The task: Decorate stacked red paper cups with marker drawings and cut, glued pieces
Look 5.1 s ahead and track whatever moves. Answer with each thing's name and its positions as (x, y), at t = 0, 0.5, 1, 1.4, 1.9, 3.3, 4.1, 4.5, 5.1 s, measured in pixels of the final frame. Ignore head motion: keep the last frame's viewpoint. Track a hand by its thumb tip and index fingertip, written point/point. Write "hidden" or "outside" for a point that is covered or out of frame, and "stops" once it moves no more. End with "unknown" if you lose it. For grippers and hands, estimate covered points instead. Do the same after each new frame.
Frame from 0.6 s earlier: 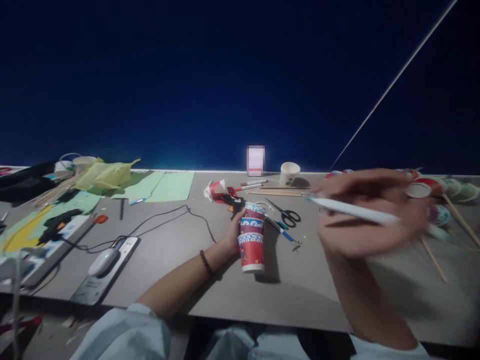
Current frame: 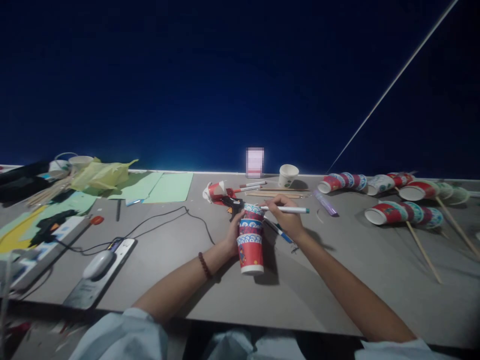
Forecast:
right hand: (267, 201)/(268, 208) (265, 204)/(266, 211) (265, 204)/(266, 211) (265, 204)/(265, 212) (267, 203)/(266, 211) (286, 201)/(274, 209) unknown

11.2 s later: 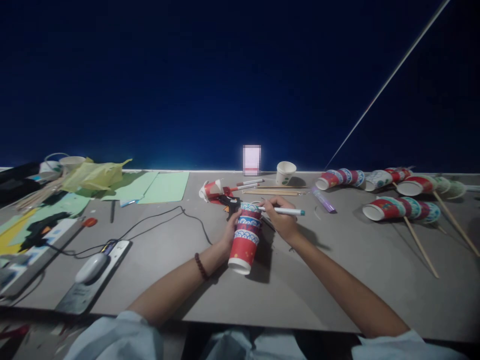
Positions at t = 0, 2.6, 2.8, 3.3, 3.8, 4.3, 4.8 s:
white marker with teal end: (282, 211) hidden (293, 199) (281, 199) (278, 201) (279, 201) (279, 197)

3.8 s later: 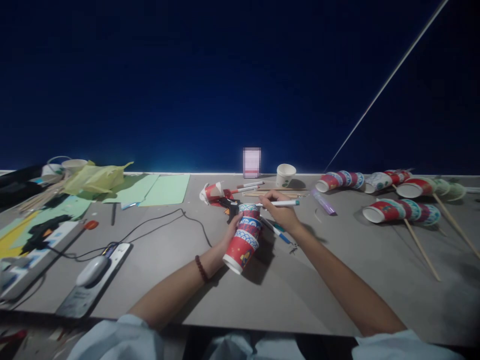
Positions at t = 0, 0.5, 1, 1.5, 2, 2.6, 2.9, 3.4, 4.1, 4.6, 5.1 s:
stack of decorated red paper cups: (245, 238) (244, 238) (247, 238) (252, 235) (256, 234) (248, 235) (247, 234) (248, 234) (249, 235) (256, 235) (257, 236)
white marker with teal end: (278, 203) (279, 204) (279, 200) (274, 202) (271, 205) (282, 195) (287, 189) (276, 200) (282, 197) (274, 203) (272, 204)
right hand: (260, 197)/(264, 206) (261, 196)/(265, 205) (265, 195)/(262, 189) (259, 204)/(258, 193) (259, 205)/(256, 196) (272, 194)/(269, 186) (273, 186)/(267, 181) (262, 202)/(260, 202) (267, 193)/(261, 190) (258, 204)/(258, 193) (261, 204)/(257, 195)

